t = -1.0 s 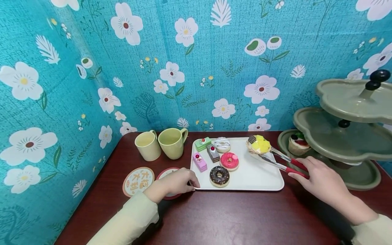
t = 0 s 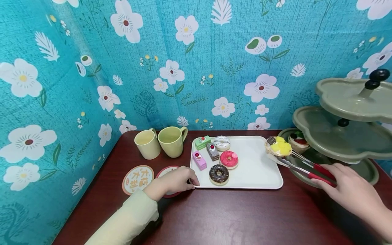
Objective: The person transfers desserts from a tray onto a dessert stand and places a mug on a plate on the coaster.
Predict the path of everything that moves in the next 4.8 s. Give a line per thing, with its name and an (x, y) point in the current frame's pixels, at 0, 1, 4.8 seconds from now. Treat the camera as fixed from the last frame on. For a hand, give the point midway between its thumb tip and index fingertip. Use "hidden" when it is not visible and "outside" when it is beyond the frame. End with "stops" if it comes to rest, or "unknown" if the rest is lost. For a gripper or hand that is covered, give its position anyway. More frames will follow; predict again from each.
metal tongs with red handles: (307, 168) (328, 178) hidden
yellow fruit cupcake: (279, 148) (300, 154) (316, 161)
right hand: (324, 178) (345, 185) unknown

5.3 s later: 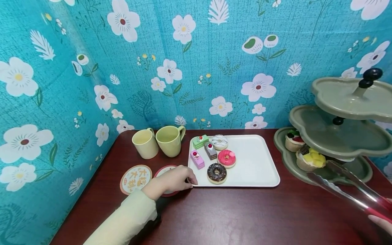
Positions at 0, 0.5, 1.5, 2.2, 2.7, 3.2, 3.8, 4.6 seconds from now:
metal tongs with red handles: hidden hidden (278, 168) (262, 167) (254, 166) (249, 165) (247, 166) (256, 167)

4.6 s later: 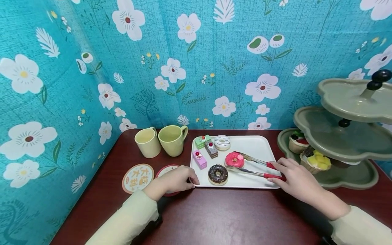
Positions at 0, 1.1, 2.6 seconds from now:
metal tongs with red handles: (259, 168) (273, 163) (329, 144)
pink frosted donut: (235, 160) (245, 152) (293, 126)
right hand: (274, 173) (290, 168) (350, 150)

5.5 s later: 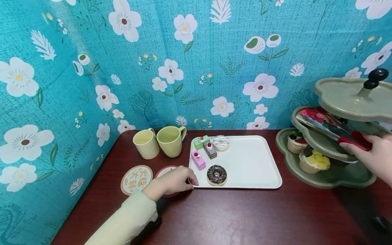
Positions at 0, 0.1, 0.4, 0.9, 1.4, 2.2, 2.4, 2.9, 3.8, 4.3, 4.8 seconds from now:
metal tongs with red handles: (336, 131) (335, 130) (332, 129) (332, 128) (316, 136) (288, 153) (284, 159) (272, 170) (250, 177) (245, 175) (244, 176)
right hand: (359, 135) (357, 135) (357, 135) (353, 134) (336, 143) (306, 162) (299, 166) (286, 175) (262, 180) (257, 179) (256, 180)

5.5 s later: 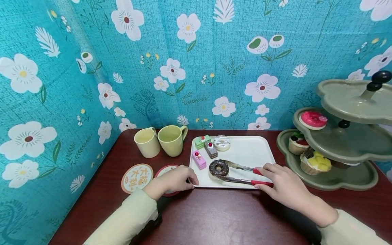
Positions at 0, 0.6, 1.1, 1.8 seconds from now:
metal tongs with red handles: (247, 175) (252, 172) (261, 167) (281, 160)
chocolate sprinkle donut: (219, 169) (223, 164) (231, 158) (248, 149)
right hand: (260, 179) (266, 176) (276, 172) (298, 166)

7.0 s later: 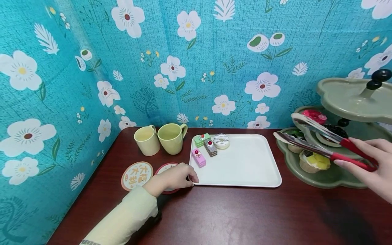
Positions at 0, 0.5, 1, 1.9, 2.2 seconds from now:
metal tongs with red handles: (328, 144) (295, 148) (270, 149) (246, 150) (245, 149)
right hand: (347, 145) (311, 154) (283, 155) (261, 154) (259, 153)

